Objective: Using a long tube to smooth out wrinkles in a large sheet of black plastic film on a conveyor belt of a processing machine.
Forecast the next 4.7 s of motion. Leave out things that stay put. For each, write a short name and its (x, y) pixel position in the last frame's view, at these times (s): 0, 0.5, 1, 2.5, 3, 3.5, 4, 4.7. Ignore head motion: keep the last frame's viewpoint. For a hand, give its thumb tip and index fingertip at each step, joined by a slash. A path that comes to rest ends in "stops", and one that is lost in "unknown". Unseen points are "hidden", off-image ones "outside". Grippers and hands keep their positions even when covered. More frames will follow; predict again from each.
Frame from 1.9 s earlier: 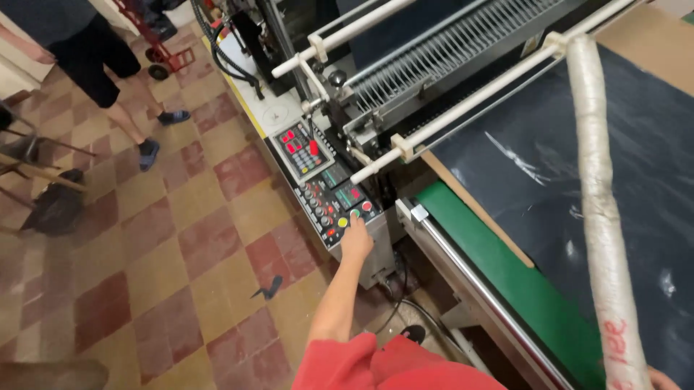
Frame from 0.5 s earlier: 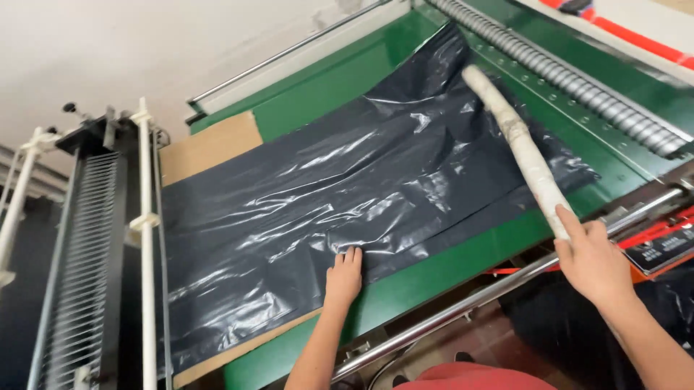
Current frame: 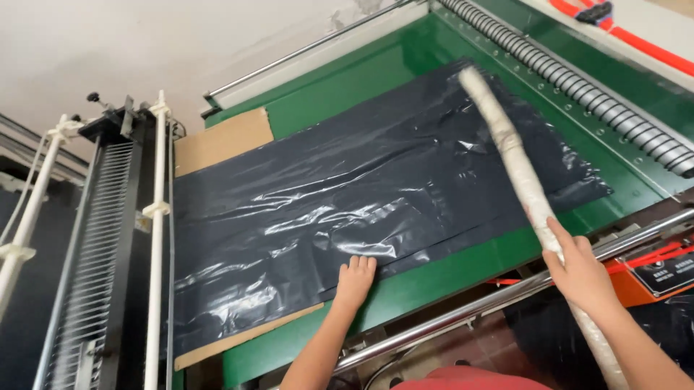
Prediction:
long white wrapped tube: (531, 200) (434, 217) (286, 306) (482, 183) (332, 263) (455, 212) (518, 203) (307, 298)
black plastic film sheet: (374, 200) (373, 197) (346, 206) (366, 193) (358, 203) (379, 201) (379, 198) (384, 193)
left hand: (360, 269)/(367, 271) (347, 284)/(342, 269) (236, 334)/(225, 319) (323, 292)/(311, 282) (248, 306)/(240, 282) (280, 275)/(259, 264) (300, 283)/(289, 274) (239, 285)/(222, 279)
right hand: (547, 251)/(550, 218) (476, 278)/(469, 239) (355, 353)/(336, 319) (508, 243)/(509, 213) (405, 299)/(387, 276) (475, 254)/(471, 226) (530, 239)/(531, 213) (376, 331)/(355, 309)

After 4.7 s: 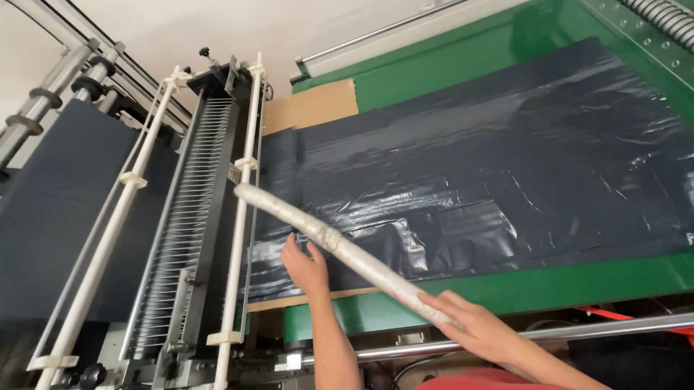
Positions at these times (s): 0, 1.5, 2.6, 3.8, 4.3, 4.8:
long white wrapped tube: (374, 271) (376, 265) (639, 211) (553, 214) (658, 229) (453, 232)
black plastic film sheet: (477, 179) (477, 179) (468, 185) (462, 187) (455, 189) (486, 189)
left hand: (308, 244)/(293, 234) (307, 244)/(295, 232) (369, 244)/(354, 230) (350, 238)/(334, 222) (374, 245)/(357, 231) (345, 230)/(328, 217)
right hand: (441, 321)/(421, 294) (430, 311)/(415, 282) (637, 257)/(651, 229) (574, 259)/(575, 228) (654, 238)/(666, 214) (500, 289)/(483, 258)

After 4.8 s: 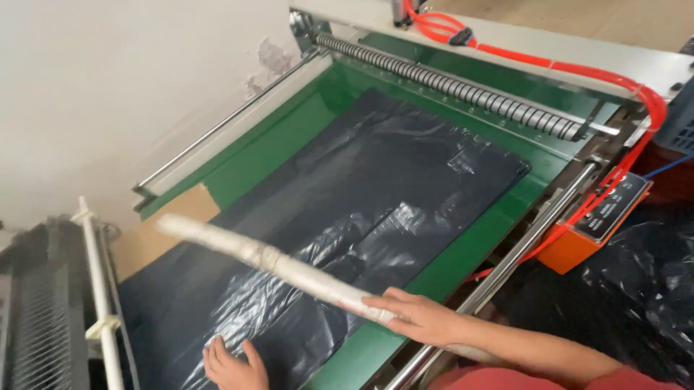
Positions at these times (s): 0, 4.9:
long white wrapped tube: (331, 289) (323, 309)
right hand: (388, 316)/(365, 296) (396, 340)/(369, 319)

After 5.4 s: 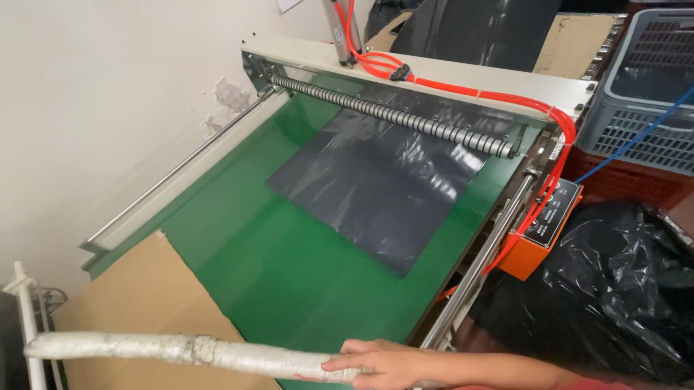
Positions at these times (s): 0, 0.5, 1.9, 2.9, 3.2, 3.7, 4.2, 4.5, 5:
long white wrapped tube: (266, 361) outside (379, 211) outside outside (428, 216) (346, 272) (267, 372) (294, 353)
black plastic film sheet: hidden outside (269, 303) (266, 286) (266, 286) (279, 294) (291, 278) (304, 269) (304, 269)
left hand: (264, 357)/(253, 349) (235, 358)/(225, 354) (289, 384)/(264, 369) outside outside (264, 389)/(243, 382) outside/(220, 386) outside outside
right hand: (354, 382)/(326, 366) outside (391, 230)/(385, 209) outside outside (444, 241)/(437, 218) (390, 307)/(372, 282) (348, 387)/(320, 372) (353, 364)/(331, 349)

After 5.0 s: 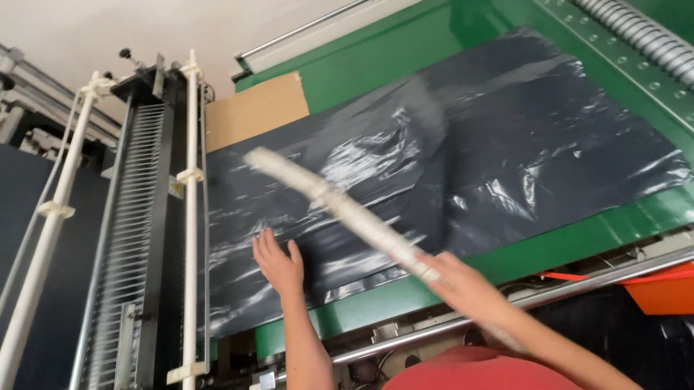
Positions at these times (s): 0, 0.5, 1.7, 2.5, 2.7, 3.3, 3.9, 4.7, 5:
long white wrapped tube: (385, 238) (591, 185) (430, 226) (576, 183) (556, 174) (354, 261) (598, 187) (347, 273) (426, 231)
black plastic film sheet: (434, 173) (424, 180) (420, 185) (415, 186) (419, 184) (422, 184) (418, 186) (431, 171) (431, 171)
left hand: (288, 243)/(269, 230) (356, 243)/(345, 227) (311, 236)/(292, 223) (349, 243)/(333, 228) (346, 235)/(329, 220) (287, 240)/(268, 231) (348, 244)/(335, 229) (294, 252)/(278, 239) (430, 241)/(402, 213)
right hand: (434, 277)/(418, 254) (594, 220)/(603, 192) (472, 272)/(462, 245) (589, 207)/(592, 185) (561, 212)/(569, 183) (416, 297)/(399, 273) (593, 221)/(606, 193) (419, 323)/(399, 291) (476, 310)/(469, 272)

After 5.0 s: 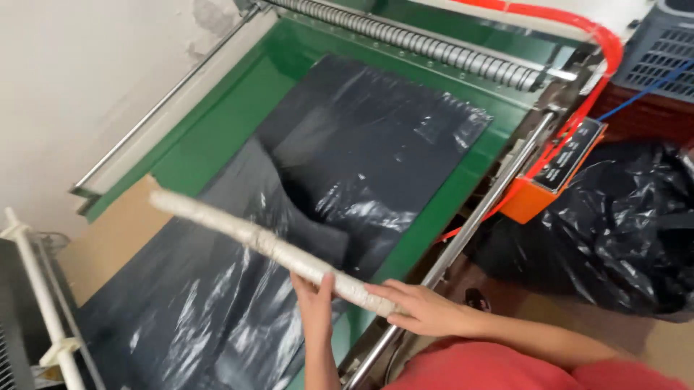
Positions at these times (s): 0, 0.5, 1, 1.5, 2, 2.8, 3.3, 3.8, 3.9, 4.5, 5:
long white wrapped tube: (317, 271) (421, 152) (366, 204) (259, 377) (372, 267) (337, 223) (394, 285) (410, 249) (471, 141) stops
black plastic film sheet: (293, 217) (293, 217) (293, 217) (293, 217) (320, 196) (343, 195) (318, 223) (319, 201) (320, 193) (330, 156) (339, 152)
left hand: (327, 275)/(295, 262) (404, 175)/(374, 179) (309, 217)/(319, 212) (196, 378)/outside (331, 234)/(324, 230) (331, 312)/(293, 280) (386, 340)/(374, 295) (391, 287)/(386, 277) (389, 271)/(379, 257) (311, 167)/(299, 162) (331, 113)/(316, 117)
right hand: (388, 316)/(366, 286) (492, 220)/(473, 207) (584, 146)/(580, 137) unknown

